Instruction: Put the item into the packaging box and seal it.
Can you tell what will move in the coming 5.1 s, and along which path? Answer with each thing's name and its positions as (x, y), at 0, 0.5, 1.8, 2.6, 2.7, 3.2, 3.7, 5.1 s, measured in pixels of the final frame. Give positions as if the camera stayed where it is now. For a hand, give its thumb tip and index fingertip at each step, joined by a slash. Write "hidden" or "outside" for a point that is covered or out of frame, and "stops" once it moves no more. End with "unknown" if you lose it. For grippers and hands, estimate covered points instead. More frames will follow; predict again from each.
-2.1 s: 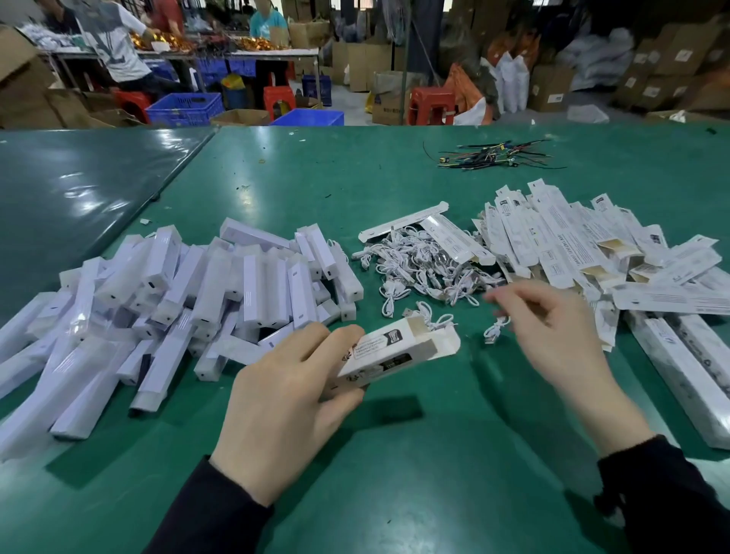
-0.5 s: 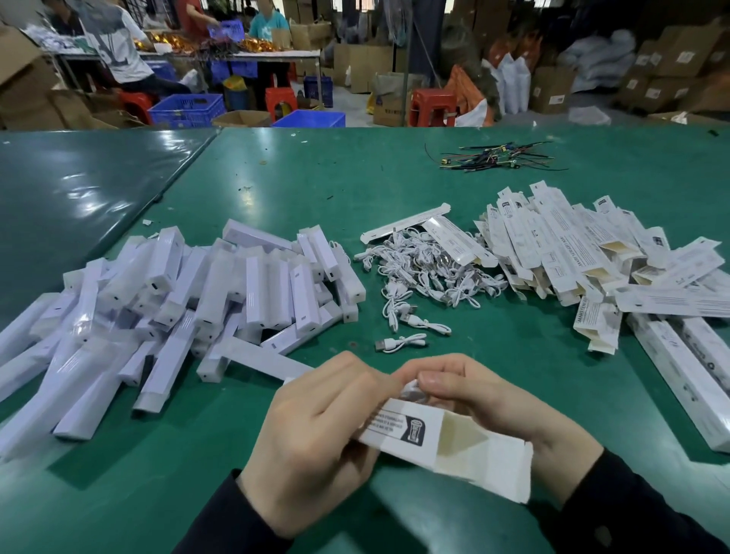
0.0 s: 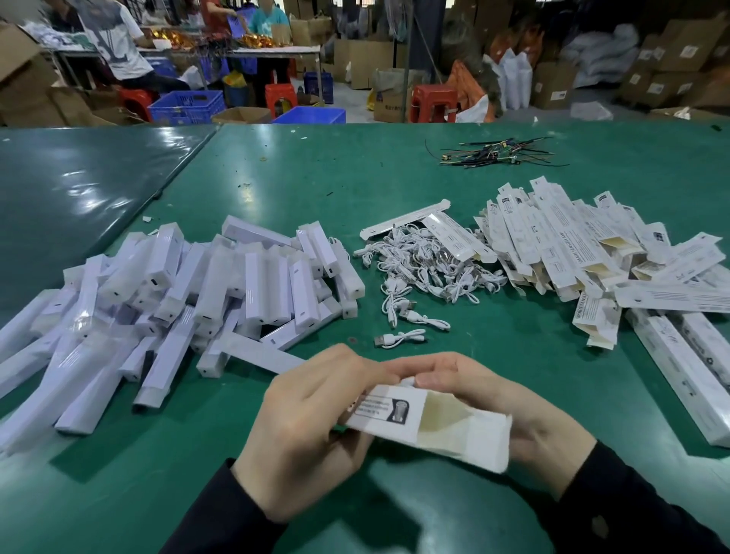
white printed lamp box: hidden (387, 393) (305, 391) (367, 409) (365, 425) (353, 425) (355, 445) (291, 461)

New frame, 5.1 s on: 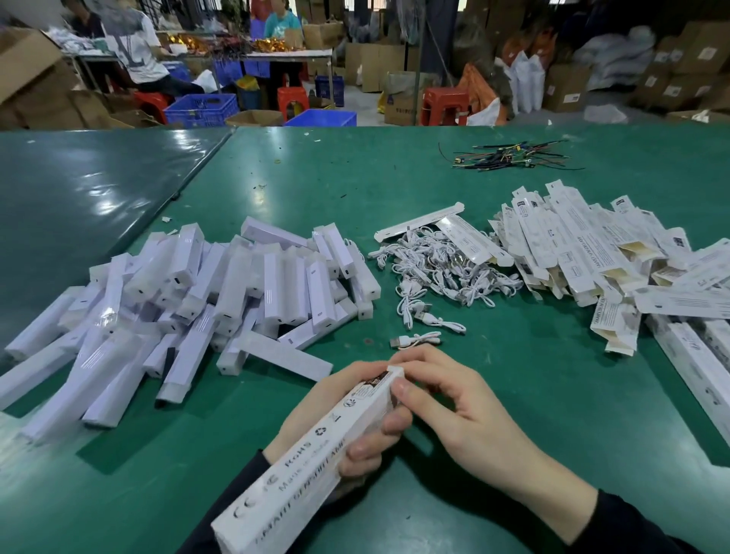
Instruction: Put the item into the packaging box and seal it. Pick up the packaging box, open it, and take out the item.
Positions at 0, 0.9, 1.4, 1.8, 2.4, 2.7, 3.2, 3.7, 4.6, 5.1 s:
white printed lamp box: (317, 457) (346, 397) (386, 360) (538, 394) (706, 407) (678, 390) stops
white printed lamp box: (471, 241) (471, 241) (471, 241) (471, 241) (471, 241) (471, 241) (471, 241) (466, 236) (346, 364) (366, 388)
white bar lamp in plastic sleeve: (285, 356) (285, 356) (285, 356) (285, 356) (304, 362) (316, 358) (297, 361) (298, 365) (293, 368) (289, 370)
right hand: (395, 379)/(382, 397) (382, 404)/(379, 372) (415, 378)/(409, 339) (575, 374)/(555, 345) (691, 454)/outside (611, 358)/(675, 345) (530, 296)/(536, 269) (465, 254)/(484, 226) (373, 411)/(354, 378) (355, 436)/(342, 418)

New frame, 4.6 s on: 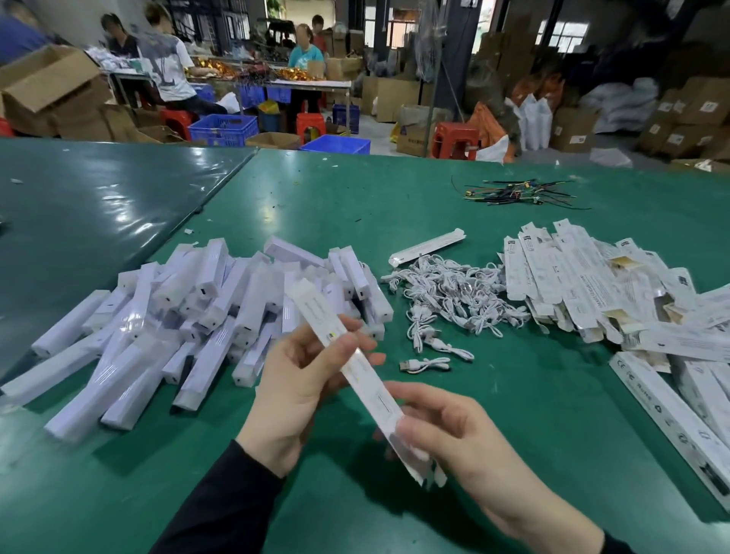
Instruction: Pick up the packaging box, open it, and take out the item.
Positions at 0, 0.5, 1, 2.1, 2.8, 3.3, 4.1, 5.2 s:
white printed lamp box: (365, 383) (383, 408) (389, 411) (408, 441) (400, 459) (398, 461) (408, 466) (407, 471)
left hand: (375, 347)/(360, 330) (395, 358)/(397, 348) (382, 358)/(395, 354) (432, 410)/(402, 308) (442, 403)/(423, 361) (423, 391)/(427, 372) (453, 429)/(437, 387) (451, 431)/(420, 392)
right hand: (387, 431)/(368, 397) (368, 455)/(354, 436) (367, 462)/(370, 431) (415, 397)/(416, 345) (426, 390)/(427, 376) (429, 377)/(431, 376) (434, 382)/(445, 356) (436, 384)/(411, 381)

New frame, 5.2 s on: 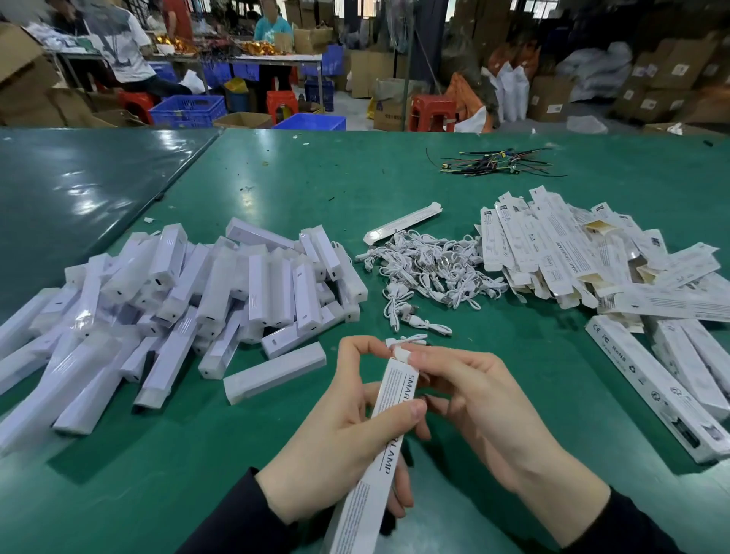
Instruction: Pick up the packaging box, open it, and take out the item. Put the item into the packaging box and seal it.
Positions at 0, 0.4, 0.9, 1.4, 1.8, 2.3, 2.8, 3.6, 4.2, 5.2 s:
white printed lamp box: (376, 455) (380, 454) (352, 455) (390, 369) (303, 285) (283, 280) (324, 314) (365, 349) (382, 370) (397, 392)
white bar lamp in plastic sleeve: (275, 372) (275, 372) (275, 372) (275, 372) (282, 380) (290, 388) (448, 311) (518, 294) (525, 306) (511, 308)
left hand: (425, 408)/(393, 370) (425, 408)/(414, 351) (406, 378)/(414, 344) (390, 376)/(379, 299) (303, 309)/(299, 293) (296, 306)/(268, 287) (318, 313)/(317, 285) (357, 337)/(380, 325) (396, 383)/(399, 352) (406, 419)/(405, 393)
right hand: (409, 361)/(385, 360) (402, 354)/(380, 362) (395, 373)/(368, 368) (419, 343)/(399, 347) (370, 380)/(356, 373) (297, 387)/(302, 363) (465, 324)/(444, 296) (527, 285)/(483, 270) (532, 273)/(509, 246) (520, 281)/(531, 263)

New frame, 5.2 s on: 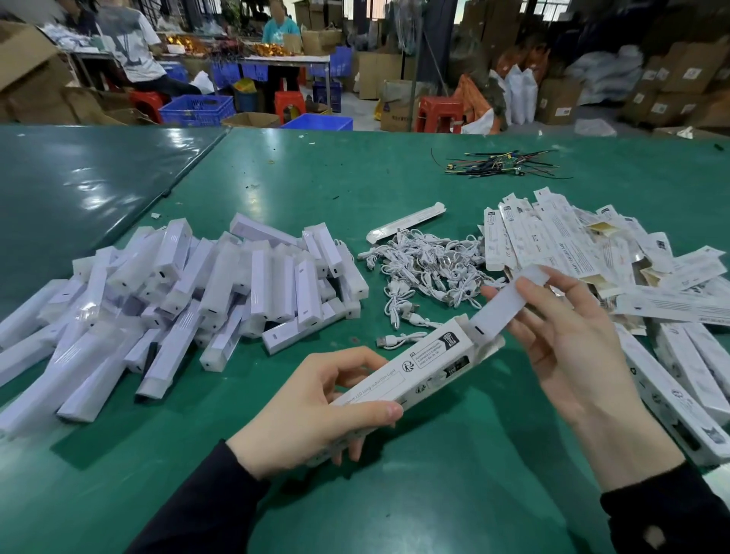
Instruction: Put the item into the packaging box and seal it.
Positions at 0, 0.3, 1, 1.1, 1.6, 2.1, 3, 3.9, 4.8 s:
white printed lamp box: (394, 386) (397, 383) (394, 372) (394, 370) (389, 347) (365, 343) (384, 355) (376, 341) (347, 371)
white bar lamp in plastic sleeve: (508, 303) (513, 298) (517, 295) (518, 293) (558, 300) (497, 330) (532, 350) (463, 302) hidden
left hand: (402, 412)/(402, 387) (401, 414)/(401, 391) (397, 402)/(400, 375) (396, 400)/(399, 373) (387, 384)/(388, 359) (352, 356)/(357, 327) (364, 367)/(381, 336) (364, 357)/(375, 321) (388, 375)/(393, 333)
right hand: (519, 278)/(531, 262) (528, 277)/(556, 262) (536, 280)/(569, 271) (533, 282)/(568, 269) (574, 263)/(559, 231) (480, 355)/(474, 313) (521, 359)/(502, 340) (474, 322)/(491, 279) (425, 355)/(396, 371)

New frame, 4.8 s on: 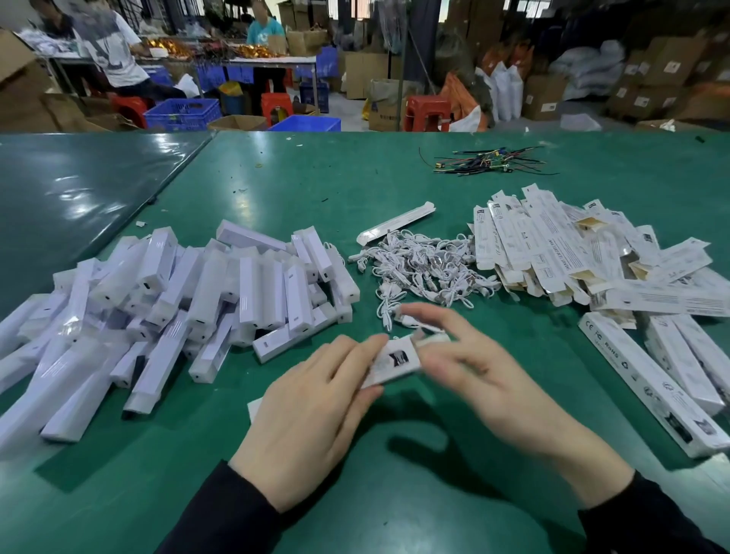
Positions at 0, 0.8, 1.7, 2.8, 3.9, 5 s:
white printed lamp box: (340, 379) (340, 378) (357, 385) (353, 358) (334, 370) (319, 370)
coiled white USB cable: (383, 346) (383, 346) (414, 351) (453, 353) (408, 327) hidden
left hand: (381, 382)/(386, 338) (377, 375)/(391, 336) (377, 400)/(392, 326) (348, 368)/(362, 325) (363, 371)/(381, 338) (361, 363)/(372, 293)
right hand: (418, 361)/(389, 377) (381, 397)/(369, 385) (418, 355)/(416, 353) (448, 362)/(441, 346) (401, 338)/(395, 328) (416, 330)/(422, 326)

